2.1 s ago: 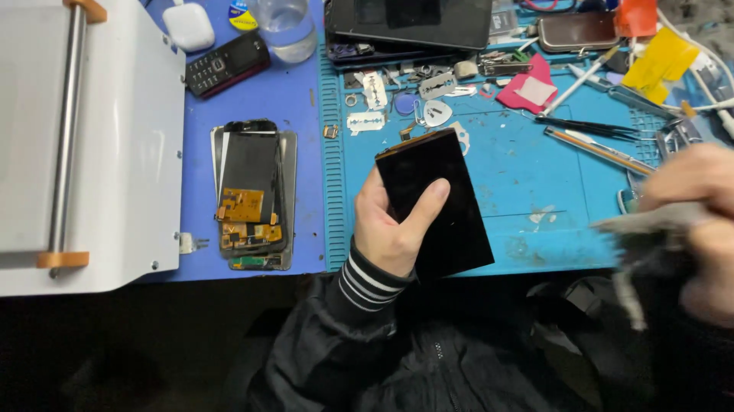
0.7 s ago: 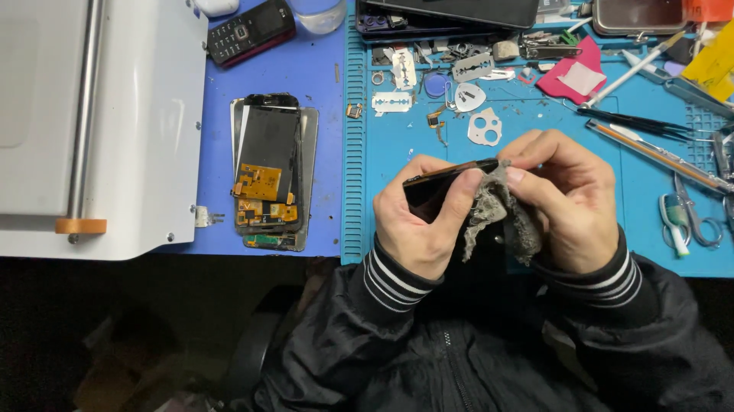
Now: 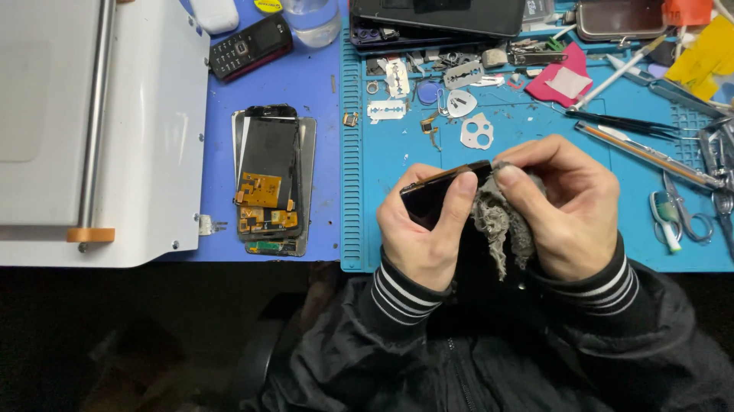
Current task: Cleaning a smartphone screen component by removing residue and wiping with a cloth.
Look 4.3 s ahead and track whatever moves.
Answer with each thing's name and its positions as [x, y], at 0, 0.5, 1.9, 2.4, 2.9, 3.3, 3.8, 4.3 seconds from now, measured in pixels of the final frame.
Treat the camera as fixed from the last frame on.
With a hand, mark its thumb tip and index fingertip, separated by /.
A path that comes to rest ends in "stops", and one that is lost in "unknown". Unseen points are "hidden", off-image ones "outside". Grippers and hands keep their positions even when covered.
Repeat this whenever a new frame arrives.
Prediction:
black smartphone screen panel: [459, 217] [463, 216] [460, 217] [433, 202] [438, 210] [450, 210] [449, 211] [414, 197]
frayed grey cloth: [500, 214] [509, 221] [507, 221] [504, 245] [502, 242] [504, 228] [503, 232] [519, 263]
left hand: [468, 178]/[460, 194] [464, 172]/[456, 186] [460, 177]/[452, 193] [411, 149]/[409, 176] [426, 159]/[421, 180] [443, 166]/[435, 184] [441, 165]/[432, 186] [397, 144]/[400, 148]
right hand: [502, 172]/[503, 168] [501, 178]/[505, 174] [496, 181]/[501, 178] [489, 218]/[493, 216] [488, 213]/[492, 209] [491, 194]/[495, 190] [491, 201]/[496, 197] [497, 235]/[496, 238]

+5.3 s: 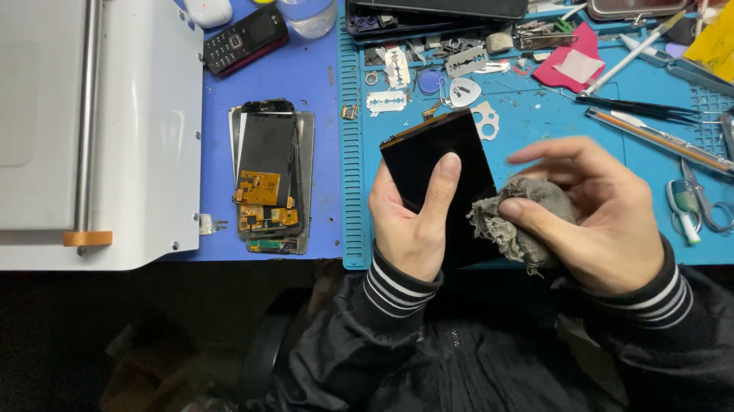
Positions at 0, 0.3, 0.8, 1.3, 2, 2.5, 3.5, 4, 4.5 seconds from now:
black smartphone screen panel: [443, 189] [440, 189] [450, 195] [452, 195] [472, 202] [474, 204] [468, 204] [448, 190] [453, 193]
frayed grey cloth: [522, 220] [523, 218] [518, 226] [517, 223] [525, 203] [525, 192] [523, 203] [515, 222] [517, 223]
left hand: [451, 157]/[436, 120] [446, 156]/[414, 114] [459, 167]/[435, 134] [463, 171]/[448, 153] [486, 182]/[471, 151] [488, 188]/[472, 151] [481, 182]/[469, 154] [459, 168]/[444, 154] [466, 169]/[451, 142]
right hand: [501, 209]/[516, 161] [507, 198]/[585, 173] [511, 213]/[516, 210] [511, 203]/[517, 200] [525, 172]/[529, 173] [523, 161]/[528, 167] [522, 170]/[530, 177] [511, 198]/[513, 201] [513, 196]/[515, 201]

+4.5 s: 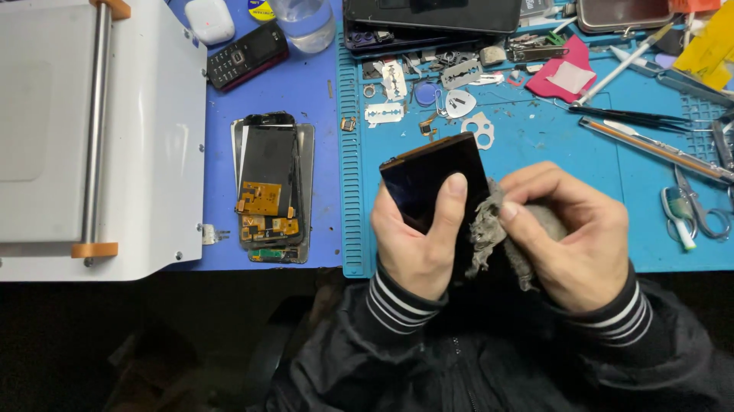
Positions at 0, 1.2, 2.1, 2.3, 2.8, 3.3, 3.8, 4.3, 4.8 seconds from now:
black smartphone screen panel: [445, 204] [396, 188] [435, 200] [447, 203] [481, 173] [491, 166] [488, 163] [489, 163] [499, 166]
frayed grey cloth: [509, 231] [536, 260] [523, 225] [536, 225] [556, 227] [552, 214] [551, 219] [547, 234] [549, 229]
left hand: [457, 180]/[442, 155] [382, 148]/[382, 131] [439, 168]/[413, 128] [453, 174]/[438, 145] [458, 181]/[461, 162] [473, 190]/[465, 206] [473, 195]/[478, 185] [470, 195]/[472, 178] [473, 200]/[474, 175]
right hand: [504, 205]/[507, 210] [532, 248]/[533, 252] [482, 208]/[475, 188] [488, 199]/[494, 205] [517, 168]/[519, 173] [541, 141]/[535, 185] [512, 181]/[514, 184] [519, 190]/[516, 182] [506, 185]/[504, 174]

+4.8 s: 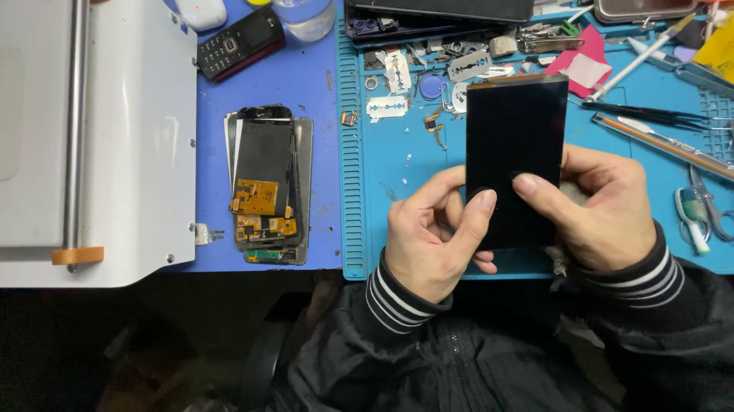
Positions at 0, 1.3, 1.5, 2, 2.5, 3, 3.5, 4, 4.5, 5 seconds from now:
black smartphone screen panel: [515, 161] [514, 165] [513, 165] [492, 150] [475, 141] [462, 130] [527, 160] [536, 179] [548, 168] [563, 148]
frayed grey cloth: [564, 229] [564, 224] [564, 236] [552, 216] [575, 212] [559, 217] [566, 238] [578, 229] [587, 233] [595, 228]
left hand: [489, 199]/[489, 171] [486, 198]/[486, 173] [483, 197]/[485, 172] [476, 191]/[473, 164] [453, 175]/[456, 157] [469, 183]/[445, 150] [485, 193]/[476, 210] [504, 206]/[473, 223] [506, 211]/[482, 131] [467, 189]/[446, 140]
right hand: [520, 181]/[518, 170] [519, 192]/[518, 178] [533, 196]/[521, 169] [494, 197]/[521, 196] [606, 132]/[549, 154] [582, 147]/[543, 171] [549, 174]/[557, 181] [559, 183]/[593, 158] [593, 171]/[596, 142] [613, 157]/[610, 129]

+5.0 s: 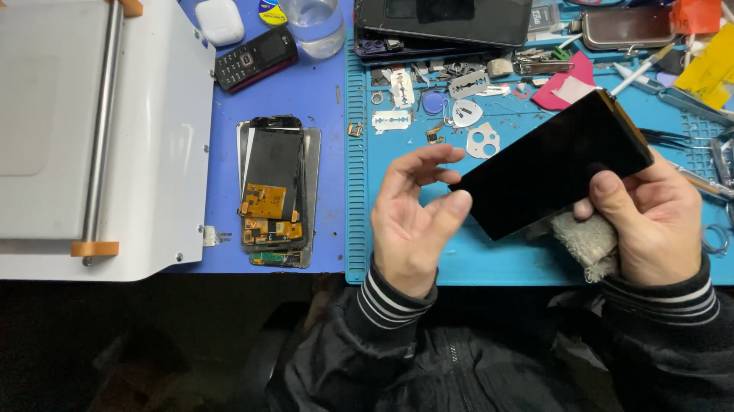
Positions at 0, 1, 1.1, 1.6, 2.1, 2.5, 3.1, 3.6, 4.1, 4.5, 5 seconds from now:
black smartphone screen panel: [553, 166] [537, 211] [548, 211] [504, 210] [456, 206] [469, 218] [470, 227] [475, 231] [480, 237] [466, 226] [478, 241]
frayed grey cloth: [585, 240] [558, 268] [576, 266] [568, 274] [544, 290] [540, 179] [538, 190] [536, 193] [539, 186] [534, 206] [599, 178]
left hand: [464, 199]/[445, 155] [562, 234]/[537, 159] [552, 238]/[526, 165] [437, 175]/[404, 141] [438, 160]/[431, 165] [470, 182]/[447, 160] [483, 182]/[457, 186] [492, 185]/[461, 192] [498, 192]/[466, 196] [476, 179]/[444, 182] [478, 190]/[450, 190]
right hand: [598, 174]/[596, 148] [556, 200]/[565, 230] [589, 188]/[585, 216] [562, 222]/[579, 244] [567, 258]/[519, 233] [535, 209]/[577, 147] [512, 181]/[519, 173] [522, 177]/[524, 180] [524, 168]/[533, 174] [508, 192]/[518, 193] [601, 147]/[605, 151]

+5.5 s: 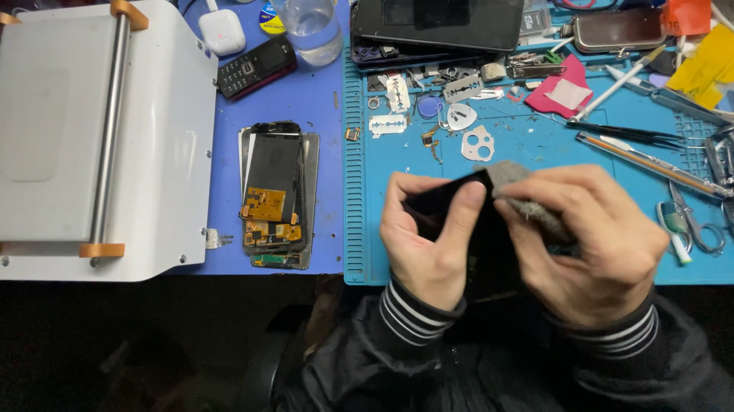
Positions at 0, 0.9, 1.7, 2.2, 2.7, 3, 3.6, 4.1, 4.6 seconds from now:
black smartphone screen panel: [466, 235] [456, 236] [429, 217] [420, 218] [419, 215] [423, 214] [435, 217] [422, 213] [407, 210]
frayed grey cloth: [528, 204] [505, 200] [499, 214] [498, 228] [542, 216] [500, 224] [501, 219] [497, 223] [494, 227]
left hand: [473, 189]/[446, 191] [451, 191]/[426, 194] [414, 175]/[391, 180] [398, 171]/[380, 179] [387, 166]/[375, 171] [398, 167]/[379, 175] [412, 170]/[393, 172] [399, 168]/[381, 178] [380, 164]/[364, 173]
right hand: [504, 193]/[510, 187] [488, 193]/[490, 190] [485, 213]/[488, 214] [493, 229]/[491, 228] [528, 211]/[545, 206] [503, 233]/[497, 233] [502, 216]/[497, 221] [505, 224]/[492, 228] [503, 232]/[492, 234]

